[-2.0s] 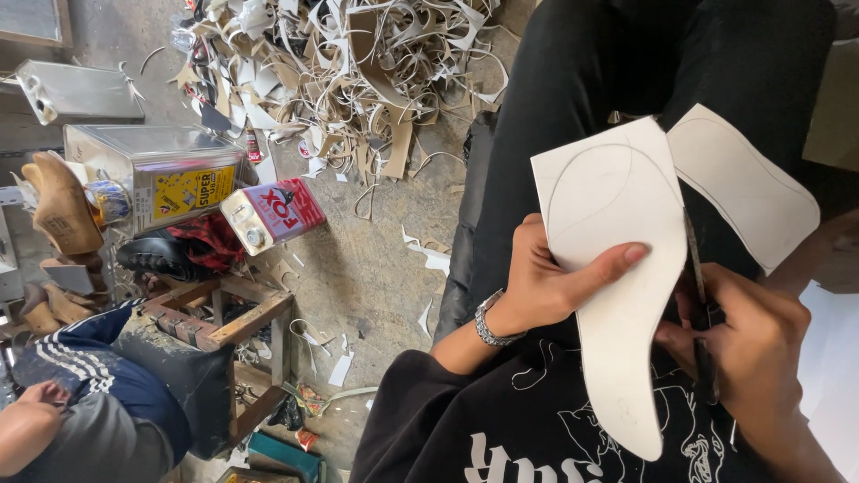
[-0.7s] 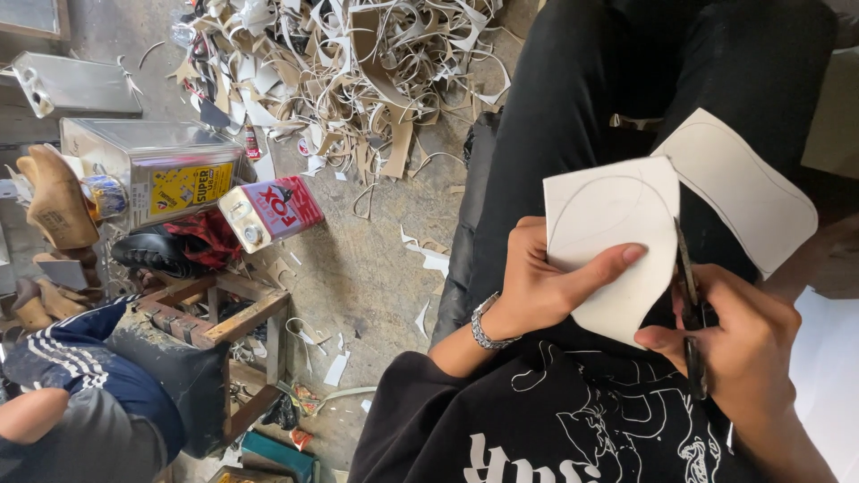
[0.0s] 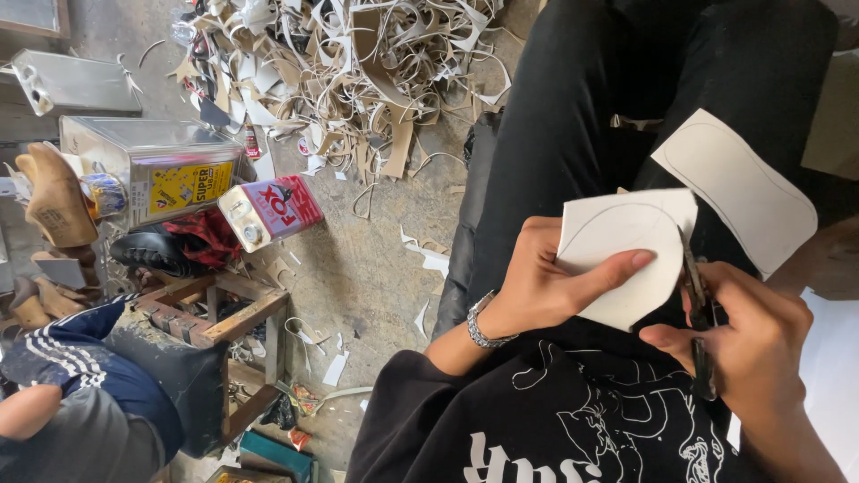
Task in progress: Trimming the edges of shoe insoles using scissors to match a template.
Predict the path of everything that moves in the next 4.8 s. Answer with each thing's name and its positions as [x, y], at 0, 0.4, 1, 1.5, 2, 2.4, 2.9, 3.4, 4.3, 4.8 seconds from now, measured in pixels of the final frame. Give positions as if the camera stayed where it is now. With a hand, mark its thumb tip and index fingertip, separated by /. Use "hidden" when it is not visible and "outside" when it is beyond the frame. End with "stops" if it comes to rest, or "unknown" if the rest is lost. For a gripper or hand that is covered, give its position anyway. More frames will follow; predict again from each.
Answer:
large black-handled scissors: [698, 302] [700, 302] [703, 296] [712, 296] [707, 297] [706, 297] [713, 289] [713, 285] [705, 295] [715, 295]
white insole marked 8: [624, 255] [629, 261] [614, 267] [604, 268] [594, 282] [582, 289] [571, 294] [569, 254] [552, 260] [543, 251]
left hand: [644, 261]/[631, 264] [644, 272]/[633, 271] [631, 278]/[602, 285] [624, 285]/[597, 288] [622, 283]/[628, 279] [622, 292]/[634, 284] [615, 290]/[595, 297] [567, 311]/[615, 260] [658, 269]/[657, 298] [602, 231]/[593, 236]
right hand: [647, 333]/[693, 310] [648, 340]/[692, 307] [649, 345]/[690, 297] [651, 336]/[710, 307] [651, 339]/[706, 306] [647, 339]/[710, 309] [654, 337]/[726, 278] [659, 319]/[695, 283] [650, 334]/[689, 287] [656, 337]/[701, 294]

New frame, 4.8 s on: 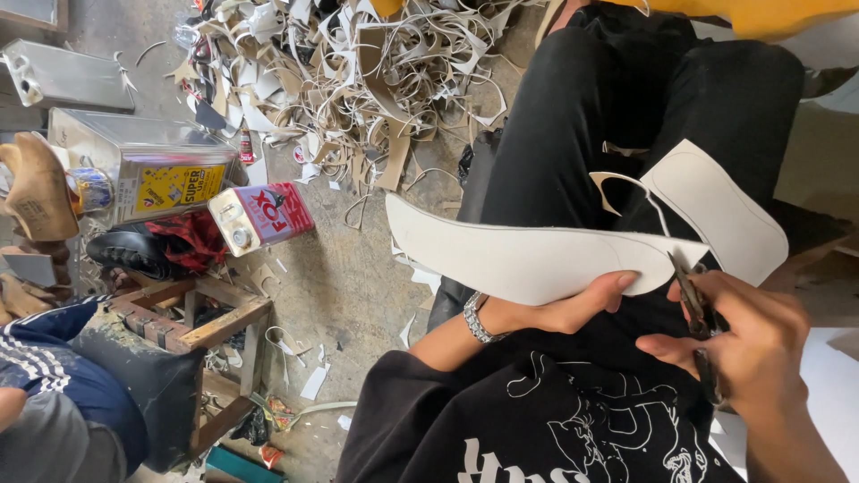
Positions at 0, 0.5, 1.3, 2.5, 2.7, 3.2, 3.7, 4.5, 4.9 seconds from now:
large black-handled scissors: [694, 306] [703, 306] [708, 305] [701, 300] [703, 298] [739, 287] [676, 262] [692, 255] [743, 221]
white insole marked 8: [534, 262] [529, 239] [538, 229] [549, 215] [558, 216] [588, 212] [595, 225] [577, 168] [647, 219]
left hand: [590, 245]/[582, 249] [585, 269]/[621, 281] [590, 264]/[630, 282] [621, 309]/[569, 309] [628, 308]/[575, 310] [625, 313]/[617, 303] [620, 249]/[603, 252] [572, 184]/[550, 137] [623, 228]/[647, 163]
right hand: [640, 345]/[681, 305] [642, 350]/[700, 306] [646, 350]/[706, 305] [642, 342]/[700, 303] [640, 343]/[698, 296] [675, 311]/[701, 281] [636, 269]/[673, 291] [642, 259]/[648, 250] [710, 247]/[710, 241]

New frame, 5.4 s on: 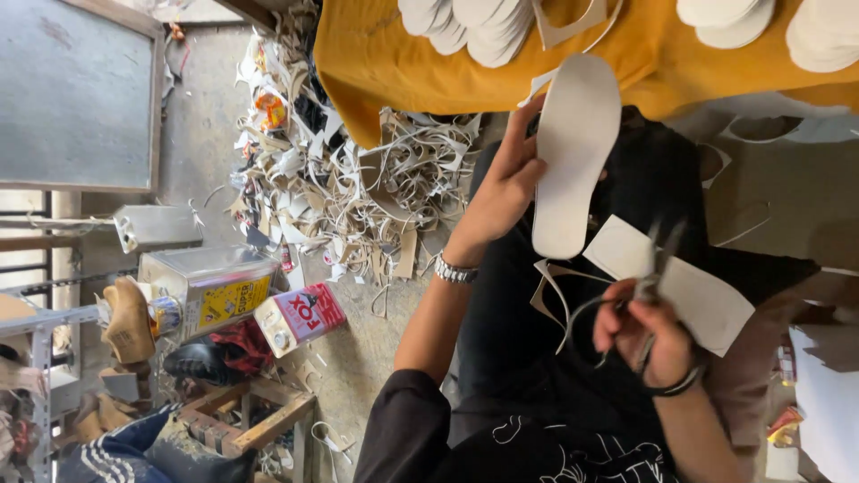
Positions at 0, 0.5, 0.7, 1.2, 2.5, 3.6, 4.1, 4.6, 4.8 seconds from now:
large black-handled scissors: [647, 293] [589, 311] [841, 320] [731, 283] [624, 369] [624, 357] [623, 369] [619, 363] [617, 362]
white insole marked 8: [574, 154] [690, 98] [679, 219] [594, 237] [498, 270] [526, 271] [520, 277] [517, 290] [522, 295]
left hand: [549, 166]/[553, 97] [646, 122]/[662, 71] [639, 206]/[659, 189] [542, 275]/[503, 248] [531, 307]/[525, 322] [555, 320]/[543, 335] [516, 303]/[519, 318] [531, 300]/[506, 339] [536, 304]/[508, 340]
right hand: [632, 307]/[609, 299] [587, 315]/[559, 299] [753, 306]/[764, 267] [661, 290]/[665, 273] [580, 390]/[609, 359] [577, 387]/[628, 358] [577, 386]/[632, 385] [572, 378]/[619, 364] [570, 389]/[616, 358]

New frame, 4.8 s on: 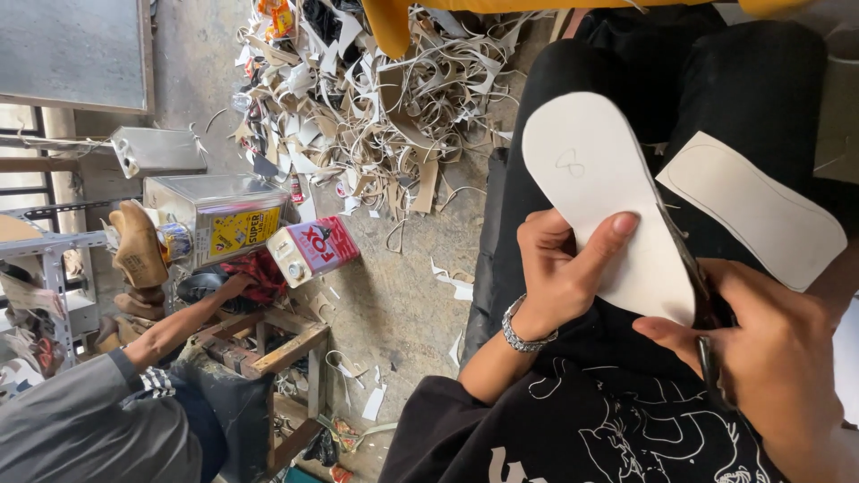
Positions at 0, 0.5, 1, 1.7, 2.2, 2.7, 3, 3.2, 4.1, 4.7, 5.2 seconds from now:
large black-handled scissors: [699, 293] [697, 287] [697, 278] [704, 268] [705, 258] [706, 256] [707, 252] [707, 252] [708, 245] [766, 228] [755, 277]
white insole marked 8: [608, 208] [620, 208] [628, 214] [645, 223] [641, 218] [646, 229] [649, 229] [648, 229] [643, 218] [621, 195] [671, 244]
left hand: [628, 218]/[582, 262] [637, 227]/[605, 263] [649, 234]/[621, 265] [667, 244]/[663, 257] [659, 245]/[647, 258] [658, 242]/[637, 272] [662, 240]/[650, 271] [661, 241]/[653, 269] [656, 242]/[631, 274] [639, 210]/[626, 241] [686, 201]/[677, 145]
right hand: [640, 320]/[694, 289] [637, 315]/[691, 283] [636, 317]/[692, 279] [645, 311]/[700, 279] [641, 305]/[704, 272] [638, 300]/[707, 273] [641, 293]/[708, 275] [642, 294]/[708, 277] [648, 284]/[710, 269] [734, 250]/[699, 237] [706, 286]/[744, 301]

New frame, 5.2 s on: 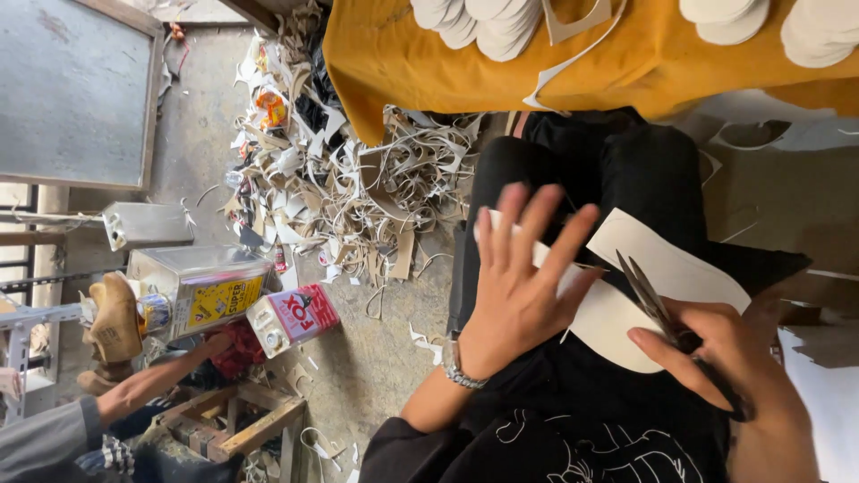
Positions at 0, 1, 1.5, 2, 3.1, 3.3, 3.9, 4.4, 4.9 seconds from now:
large black-handled scissors: [671, 329] [629, 326] [588, 315] [641, 322] [638, 287] [634, 300] [633, 335] stops
white insole marked 8: [591, 302] outside outside outside outside hidden hidden hidden hidden
white sheet with traced insole outline: [671, 271] [671, 271] [671, 271] [671, 271] [573, 276] [558, 278] [544, 280] [545, 281] [551, 292]
left hand: [598, 267]/[574, 226] outside outside [737, 88]/[738, 33] [558, 306]/[564, 275] [556, 272]/[553, 277] [550, 277]/[543, 294] [548, 274]/[539, 301] [556, 289]/[553, 295]
right hand: [634, 337]/[667, 350] [650, 326]/[582, 308] [607, 313]/[552, 318] [658, 333]/[589, 314] [602, 306]/[634, 328] [602, 320]/[620, 314] [593, 357]/[627, 352] [587, 348]/[635, 354] [588, 365]/[633, 351]

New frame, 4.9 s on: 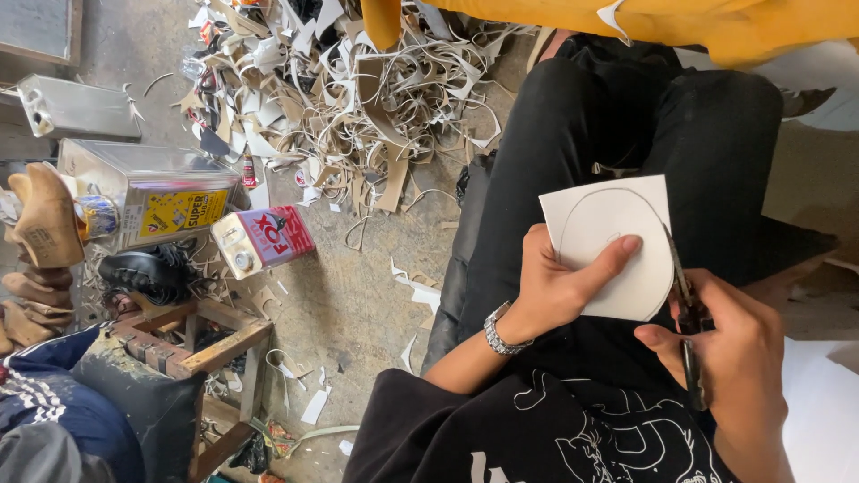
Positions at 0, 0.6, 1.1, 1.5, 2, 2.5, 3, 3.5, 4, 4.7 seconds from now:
large black-handled scissors: [686, 302] [695, 303] [697, 306] [698, 307] [697, 311] [698, 312] [702, 313] [701, 314] [696, 313] [714, 307]
white sheet with traced insole outline: [611, 247] [623, 256] [629, 266] [630, 271] [627, 273] [623, 281] [618, 287] [609, 291] [600, 293] [587, 286]
left hand: [631, 244]/[618, 250] [640, 261]/[631, 262] [643, 275]/[639, 260] [643, 282]/[617, 291] [640, 287]/[619, 293] [634, 301]/[598, 306] [625, 310]/[593, 313] [617, 310]/[596, 309] [610, 310]/[568, 300] [512, 256]/[555, 271]
right hand: [639, 331]/[679, 318] [641, 329]/[691, 314] [644, 336]/[687, 312] [645, 339]/[687, 314] [644, 340]/[688, 318] [644, 349]/[699, 329] [647, 361]/[694, 301] [648, 365]/[688, 302] [647, 367]/[694, 313] [656, 347]/[695, 307]

